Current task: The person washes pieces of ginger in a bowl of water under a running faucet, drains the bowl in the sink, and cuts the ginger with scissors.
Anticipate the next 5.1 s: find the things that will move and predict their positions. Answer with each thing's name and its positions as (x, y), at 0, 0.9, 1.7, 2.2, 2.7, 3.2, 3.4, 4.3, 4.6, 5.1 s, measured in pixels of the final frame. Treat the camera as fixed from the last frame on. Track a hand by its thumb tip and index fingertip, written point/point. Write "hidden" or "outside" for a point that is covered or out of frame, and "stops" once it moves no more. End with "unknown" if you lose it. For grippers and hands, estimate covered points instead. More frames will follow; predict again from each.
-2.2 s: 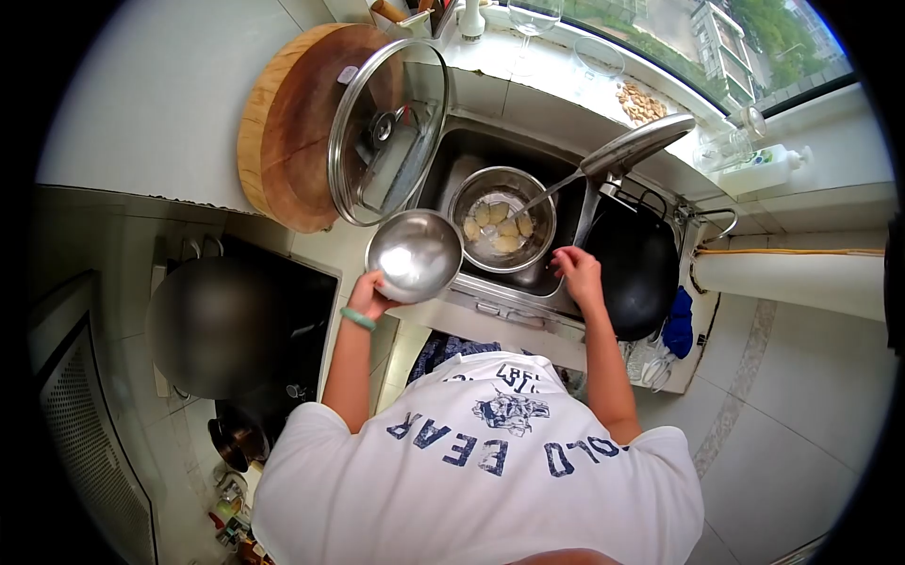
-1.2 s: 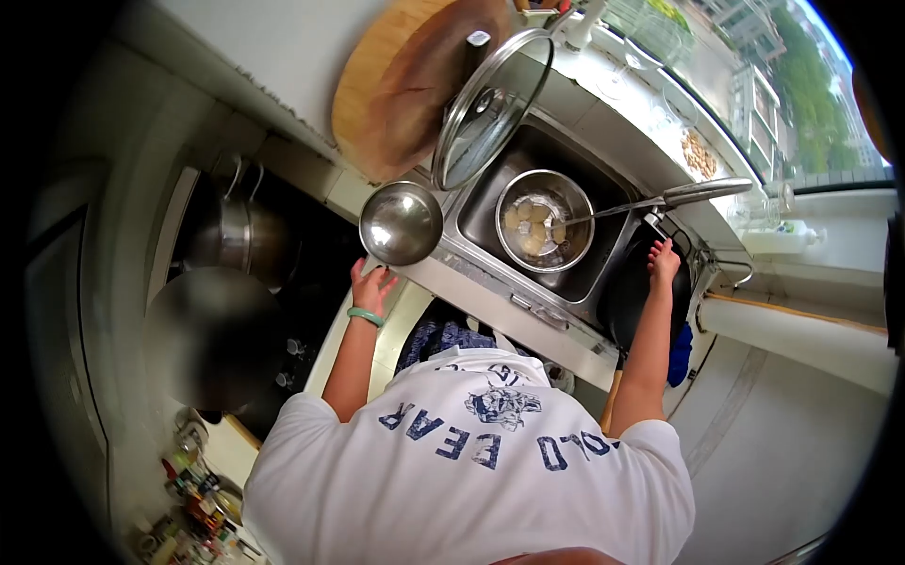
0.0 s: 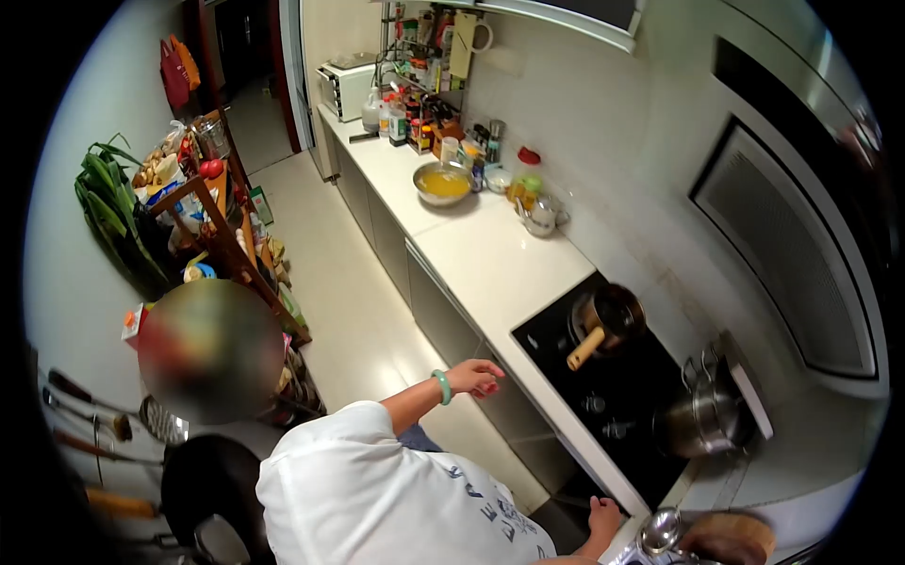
left hand: (494, 383)/(502, 380) (390, 248)/(395, 246) (470, 267)/(476, 275) (552, 437)/(553, 445) (608, 542)/(605, 545) outside outside outside outside outside
right hand: (593, 498)/(600, 504) (512, 287)/(522, 287) (478, 393)/(475, 406) outside outside outside outside outside outside outside

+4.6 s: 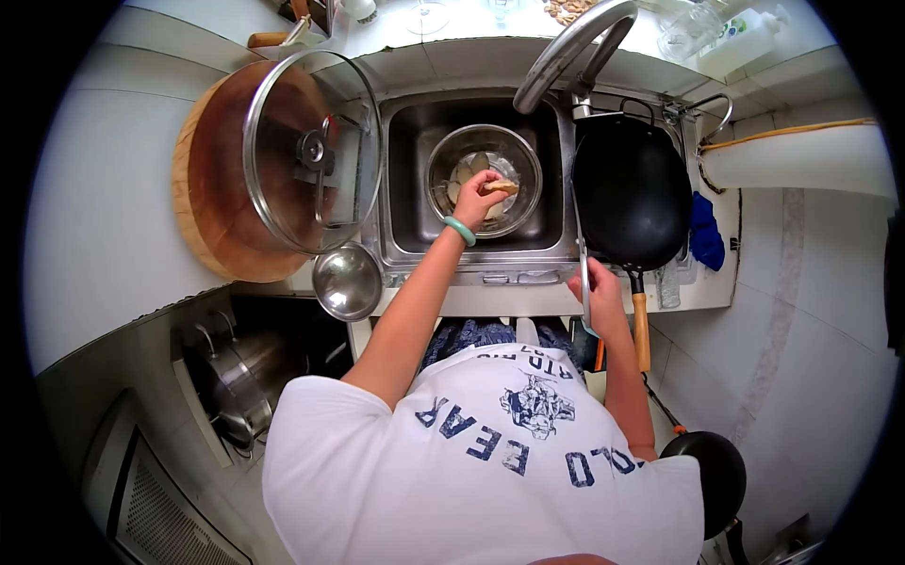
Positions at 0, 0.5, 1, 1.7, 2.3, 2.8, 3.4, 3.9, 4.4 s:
metal kitchen scissors: (583, 257) (544, 203) (535, 200) (521, 196) (523, 200) (530, 191) (519, 226) (508, 234) (508, 232)
pale ginger piece: (501, 186) (484, 213) (489, 221) (486, 219) (487, 212) (483, 208) (473, 195) stops
left hand: (506, 194)/(504, 180) (499, 223)/(500, 210) (485, 210)/(491, 199) (484, 227)/(488, 214) (491, 223)/(485, 208) (488, 217)/(491, 200) (474, 194)/(473, 184) stops
right hand: (565, 280)/(578, 279) (517, 224)/(525, 220) (511, 219)/(519, 215) (504, 218)/(516, 214) (500, 222)/(511, 216) (502, 217)/(511, 208) (502, 242)/(517, 241) (491, 261)/(515, 261) (491, 264)/(521, 267)

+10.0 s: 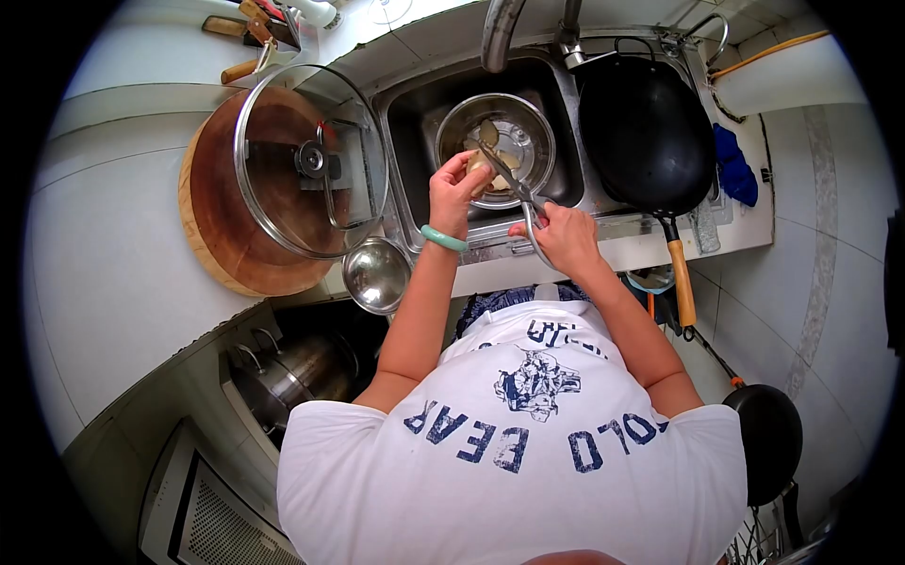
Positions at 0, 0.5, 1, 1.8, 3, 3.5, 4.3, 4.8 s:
metal kitchen scissors: (522, 192) (522, 193) (532, 197) (525, 200) (530, 207) (530, 208) (537, 207) (537, 208)
pale ginger piece: (479, 167) (478, 167) (479, 166) (474, 175) (475, 183) (470, 183) (479, 178) (478, 183)
left hand: (484, 167)/(485, 155) (481, 161)/(484, 155) (483, 161)/(485, 153) (480, 174)/(482, 168) (483, 184)/(487, 178) (483, 183)/(489, 180) (484, 178)/(495, 167) (485, 187)/(495, 168)
right hand: (507, 233)/(549, 231) (510, 234)/(550, 231) (516, 230)/(554, 232) (518, 241)/(563, 234) (519, 250)/(564, 237) (523, 244)/(564, 236) (533, 246)/(574, 236) (532, 251)/(578, 240)

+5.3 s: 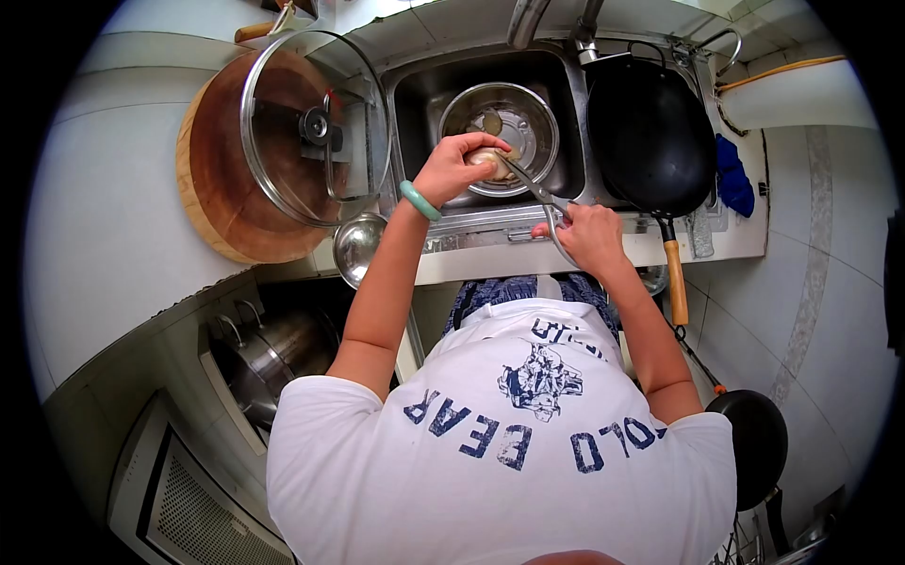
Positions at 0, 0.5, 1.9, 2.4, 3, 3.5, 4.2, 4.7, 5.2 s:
left hand: (496, 167)/(508, 152) (494, 164)/(510, 151) (498, 166)/(511, 147) (506, 165)/(497, 143) (504, 168)/(498, 146) (499, 163)/(498, 137) (497, 163)/(490, 126) (496, 166)/(495, 126) (496, 177)/(500, 135)

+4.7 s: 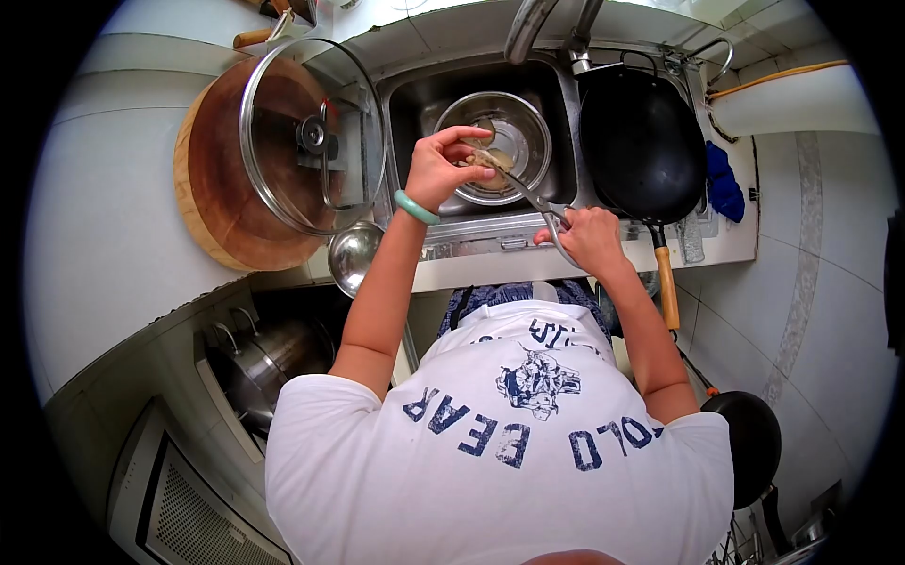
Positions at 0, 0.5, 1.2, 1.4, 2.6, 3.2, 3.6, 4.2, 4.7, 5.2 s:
metal kitchen scissors: (537, 202) (533, 206) (534, 205) (533, 205) (531, 208) (532, 207) (536, 210) (534, 212) (531, 210) (523, 180)
pale ginger piece: (488, 165) (485, 173) (488, 171) (489, 171) (486, 171) (487, 170) (488, 171) (489, 176) (485, 176) (448, 172)
left hand: (492, 176)/(490, 137) (491, 188)/(495, 146) (490, 184)/(499, 144) (490, 186)/(502, 148) (482, 183)/(500, 140) (483, 182)/(501, 136) (485, 181)/(503, 135) (487, 194)/(503, 146) (482, 188)/(499, 140) (452, 185)/(441, 167)
right hand: (535, 239)/(572, 236) (530, 248)/(570, 238) (532, 242)/(567, 238) (528, 244)/(568, 239) (527, 247)/(568, 242) (529, 244)/(567, 242) (532, 247)/(570, 245) (528, 249)/(567, 243) (529, 245)/(565, 238) (508, 167)/(526, 199)

